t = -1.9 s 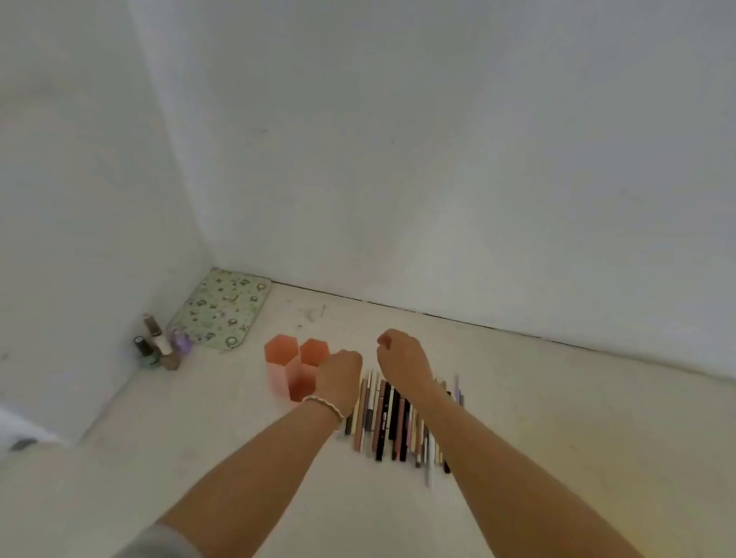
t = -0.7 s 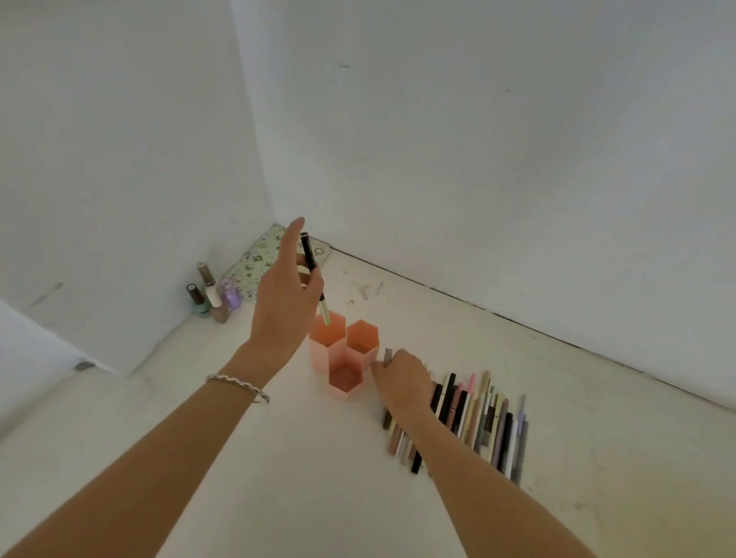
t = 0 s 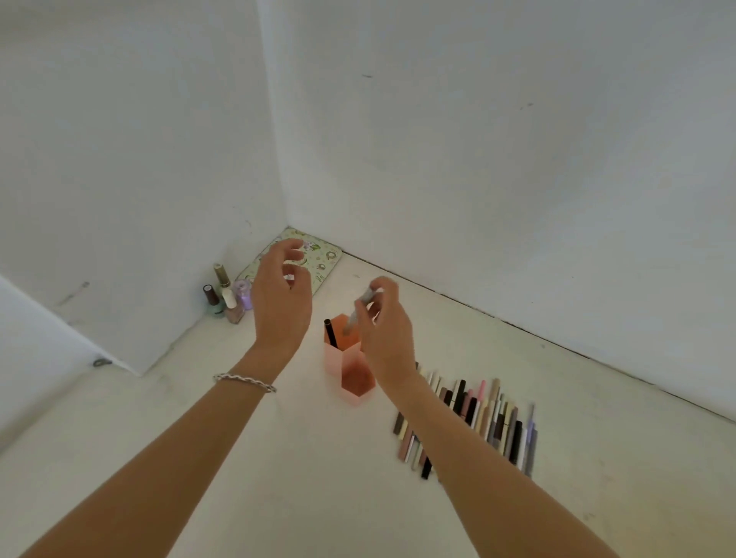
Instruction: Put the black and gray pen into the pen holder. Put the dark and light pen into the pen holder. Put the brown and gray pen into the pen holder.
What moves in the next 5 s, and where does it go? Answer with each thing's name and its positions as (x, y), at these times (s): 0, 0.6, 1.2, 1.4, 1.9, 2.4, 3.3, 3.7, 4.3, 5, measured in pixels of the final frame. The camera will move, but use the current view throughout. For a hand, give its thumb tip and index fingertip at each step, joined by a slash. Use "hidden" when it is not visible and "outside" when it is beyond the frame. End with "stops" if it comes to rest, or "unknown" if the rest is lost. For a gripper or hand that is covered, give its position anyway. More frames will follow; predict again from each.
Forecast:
gray pen: (360, 309) (337, 330) (337, 330) hidden hidden hidden hidden hidden hidden hidden
dark olive pen: (399, 422) (409, 359) (419, 297) (398, 289) (328, 312) (328, 322) (328, 338) stops
light yellow pen: (404, 429) (404, 429) (404, 429) (415, 419) (424, 314) (386, 324) (337, 336) stops
light brown pen: (406, 444) (406, 444) (406, 444) (406, 444) (406, 444) (406, 444) (431, 344) (385, 287) hidden hidden
thin gray pen with silver ends: hidden hidden hidden hidden (426, 444) (426, 444) (427, 420) (436, 371) (388, 298) (359, 329)
silver and cream pen with gray cap: (427, 417) (427, 417) (427, 417) (427, 417) (427, 417) (427, 417) (427, 417) (427, 417) (427, 417) (439, 370)
left hand: (299, 270)/(305, 243) (415, 375)/(418, 364) (417, 280)/(419, 244) (395, 270)/(394, 235) (326, 315)/(327, 286) (336, 309)/(351, 286) (420, 328)/(416, 295) (367, 275)/(358, 234) (292, 307)/(291, 265) (423, 397)/(422, 390)
right hand: (362, 302)/(364, 292) (478, 341)/(472, 322) (430, 363)/(432, 353) (418, 367)/(419, 359) (441, 280)/(447, 270) (378, 321)/(375, 309) (443, 365)/(444, 377) (442, 340)/(451, 354) (415, 269)/(410, 270) (508, 336)/(499, 326)

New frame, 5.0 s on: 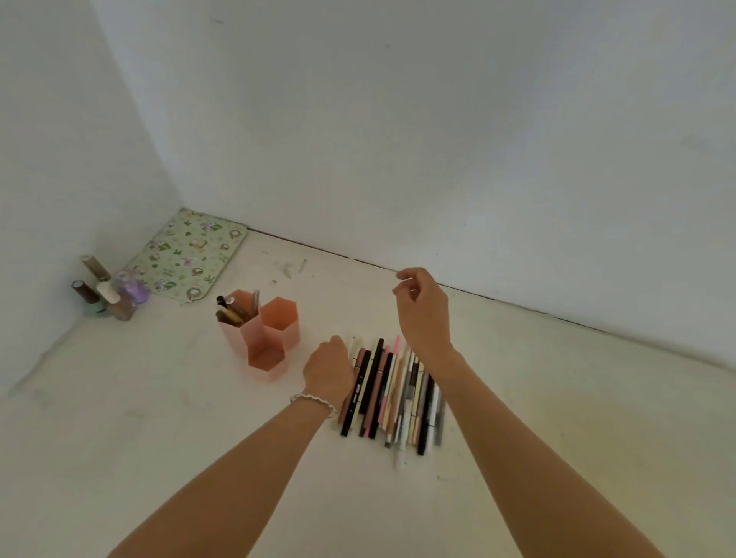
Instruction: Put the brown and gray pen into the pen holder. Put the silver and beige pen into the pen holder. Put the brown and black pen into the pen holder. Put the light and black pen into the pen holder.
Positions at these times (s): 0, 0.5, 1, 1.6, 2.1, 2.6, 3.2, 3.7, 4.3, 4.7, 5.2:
silver and cream pen with gray cap: (341, 331) (343, 291) (210, 266) hidden hidden hidden hidden hidden hidden hidden hidden
slim beige pen: (345, 390) (346, 389) (327, 294) (262, 299) (253, 305) (253, 305) hidden hidden hidden hidden hidden
reddish brown pen: (351, 389) (351, 389) (351, 389) (355, 371) (358, 358) (346, 334) (217, 261) hidden hidden hidden hidden
black pen with white lettering: (355, 394) (355, 394) (355, 394) (355, 394) (355, 394) (355, 394) (342, 315) (282, 250) (239, 306) stops
slim cream pen: (365, 387) (365, 387) (365, 387) (365, 387) (365, 387) (365, 387) (365, 387) (365, 387) (365, 387) (368, 349) (347, 311)
left hand: (340, 361)/(340, 354) (346, 291)/(336, 259) (219, 266)/(183, 215) (183, 280)/(171, 236) (352, 366)/(347, 355) (346, 321)/(344, 312) (214, 251)/(201, 213) (175, 283)/(175, 253) (294, 310)/(302, 296) (364, 375)/(358, 363) (350, 308)/(344, 289)
right hand: (406, 287)/(396, 278) (364, 328)/(366, 321) (364, 245)/(359, 246) (269, 272)/(264, 272) (399, 277)/(388, 266) (380, 332)/(381, 343) (361, 289)/(364, 299) (305, 227)/(313, 208) (342, 274)/(335, 247) (429, 309)/(417, 296) (380, 333)/(387, 344)

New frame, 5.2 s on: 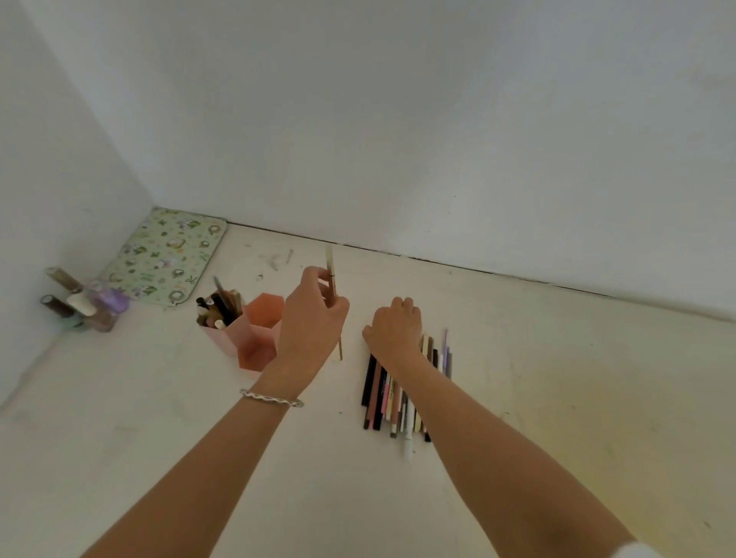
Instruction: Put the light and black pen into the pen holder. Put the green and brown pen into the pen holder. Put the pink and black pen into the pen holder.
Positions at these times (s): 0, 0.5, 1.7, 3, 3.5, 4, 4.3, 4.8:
slim cream pen: (335, 301) (178, 256) hidden hidden hidden hidden hidden hidden
black pen: (369, 379) (329, 277) (229, 305) hidden hidden hidden hidden hidden
dark green pen: hidden hidden (343, 340) (185, 266) hidden hidden hidden hidden
rosy brown pen: (373, 396) (373, 396) (373, 396) (320, 284) (160, 282) hidden hidden hidden
pink pen with silver band: hidden hidden (300, 390) (300, 390) (300, 390) (300, 390) (364, 343) (331, 319)
long black pen: (381, 398) (381, 398) (381, 398) (381, 398) (381, 398) (381, 398) (381, 398) (360, 381)
left hand: (339, 297)/(330, 278) (192, 263)/(140, 200) (335, 344)/(330, 327) (192, 272)/(170, 230) (144, 288)/(136, 247) (322, 328)/(329, 317) (372, 362)/(364, 356) (337, 304)/(332, 284)
right hand: (375, 320)/(383, 330) (343, 218)/(340, 215) (384, 259)/(370, 240) (342, 256)/(348, 235) (226, 264)/(221, 239) (347, 270)/(335, 251) (423, 286)/(409, 272) (380, 323)/(380, 318)

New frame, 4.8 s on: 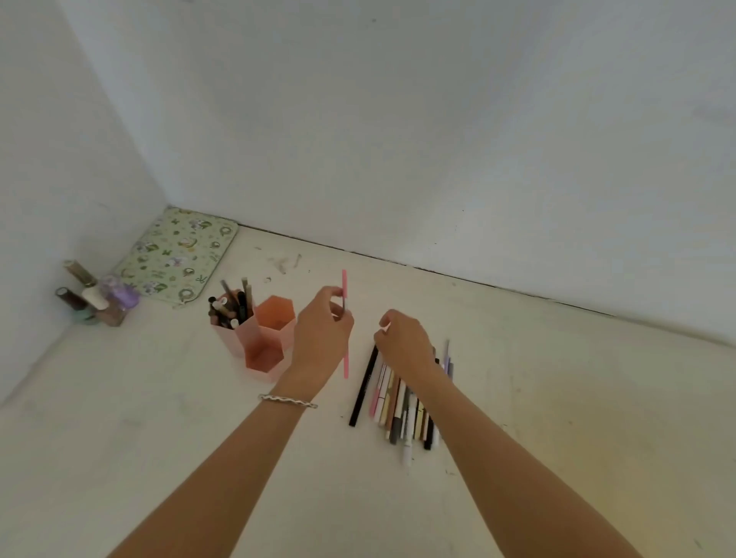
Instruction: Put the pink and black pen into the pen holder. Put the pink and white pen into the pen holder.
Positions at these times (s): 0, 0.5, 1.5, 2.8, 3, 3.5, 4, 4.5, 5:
pink pen with silver band: (345, 323) (220, 248) (232, 290) (232, 290) hidden hidden hidden hidden hidden
long black pen: (363, 387) (361, 322) (227, 298) (243, 300) hidden hidden hidden hidden hidden
pink pen: (376, 394) (376, 394) (376, 394) (345, 317) (279, 278) (232, 295) (232, 295) (232, 295) hidden
slim white pen: (382, 397) (382, 397) (382, 397) (371, 392) (381, 346) (318, 281) hidden hidden hidden
yellowish beige pen: (388, 400) (388, 400) (388, 400) (388, 400) (388, 400) (388, 400) (388, 400) (388, 362) (374, 341)
left hand: (345, 310)/(341, 290) (241, 244)/(207, 188) (217, 300)/(214, 270) (353, 313)/(322, 252) (277, 269)/(246, 218) (219, 288)/(211, 261) (124, 294)/(115, 256) (383, 368)/(380, 360) (373, 348)/(367, 344)
right hand: (386, 330)/(385, 325) (375, 294)/(378, 274) (261, 307)/(256, 299) (373, 335)/(384, 344) (381, 302)/(382, 306) (349, 250)/(345, 246) (238, 293)/(236, 292) (436, 296)/(420, 280) (425, 333)/(419, 331)

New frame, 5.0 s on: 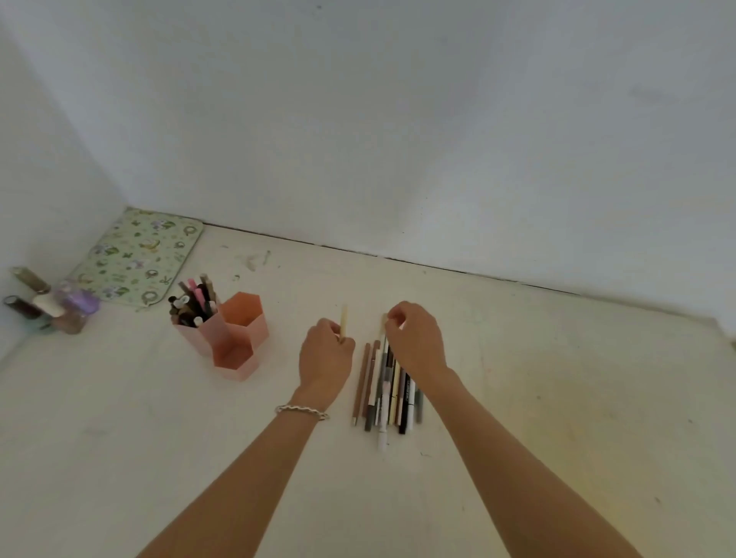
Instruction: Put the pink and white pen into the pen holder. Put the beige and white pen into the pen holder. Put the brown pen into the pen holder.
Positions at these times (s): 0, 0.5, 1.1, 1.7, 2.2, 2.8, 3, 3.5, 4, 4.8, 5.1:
yellowish beige pen: (343, 331) (293, 303) (142, 287) (165, 316) (165, 316) hidden hidden hidden hidden hidden hidden
white pen with dark gray cap: (374, 389) (371, 369) (293, 308) (177, 296) (164, 293) hidden hidden hidden hidden hidden hidden
brown pen with silver tip: (361, 384) (361, 384) (361, 384) (361, 384) (361, 384) (361, 384) (346, 346) (326, 323) (100, 273) hidden hidden
brown pen: (369, 380) (369, 380) (369, 380) (369, 380) (369, 380) (369, 380) (369, 380) (348, 373) (331, 325) (244, 275) (242, 285)
left hand: (344, 339)/(339, 336) (298, 302)/(278, 251) (148, 265)/(127, 236) (74, 306)/(47, 274) (93, 320)/(80, 285) (330, 344)/(330, 332) (349, 350)/(343, 354) (330, 315)/(327, 302) (133, 269)/(88, 229) (143, 282)/(112, 244) (214, 303)/(213, 277)
right hand: (395, 321)/(389, 319) (377, 325)/(375, 323) (325, 260)/(317, 255) (228, 260)/(221, 249) (215, 260)/(211, 251) (355, 267)/(342, 247) (396, 287)/(380, 273) (359, 324)/(363, 312) (342, 290)/(343, 278) (263, 263)/(258, 249) (277, 276)/(265, 244)

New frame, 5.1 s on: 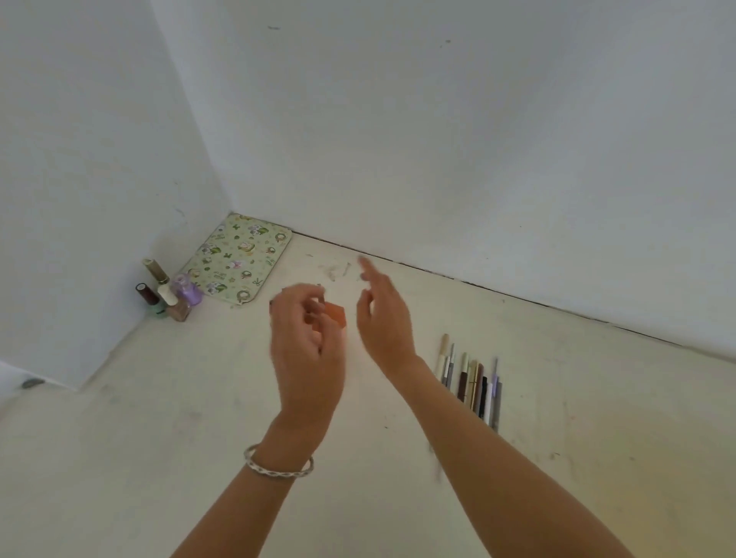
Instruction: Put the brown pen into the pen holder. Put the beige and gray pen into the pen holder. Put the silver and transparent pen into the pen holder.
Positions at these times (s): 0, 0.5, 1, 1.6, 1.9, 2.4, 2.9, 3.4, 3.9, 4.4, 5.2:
long beige pen: (442, 357) (447, 349) (417, 313) (360, 285) (333, 271) (327, 296) stops
thin gray pen with silver ends: (450, 367) (450, 367) (450, 367) (447, 392) (452, 314) (369, 286) (349, 303) stops
thin silver and gray pen: hidden hidden (448, 401) (448, 401) (448, 401) (448, 401) (448, 401) (401, 340) (370, 300) (349, 312) (349, 312)
white pen with transparent cap: (449, 446) (449, 446) (449, 446) (449, 446) (449, 446) (449, 446) (449, 446) (449, 446) (433, 433) (379, 302) (328, 320)
left hand: (320, 315)/(323, 290) (432, 371)/(431, 357) (419, 314)/(396, 260) (352, 270)/(333, 220) (321, 246)/(316, 215) (291, 266)/(291, 235) (417, 352)/(412, 342) (429, 371)/(413, 317) (365, 282)/(352, 235) (305, 274)/(304, 242) (447, 361)/(448, 348)
right hand: (366, 292)/(359, 259) (491, 321)/(486, 293) (465, 349)/(463, 341) (445, 347)/(444, 348) (457, 269)/(456, 261) (389, 261)/(386, 250) (449, 296)/(436, 278) (462, 389)/(462, 383) (432, 392)/(431, 388) (404, 283)/(405, 272) (481, 312)/(471, 289)

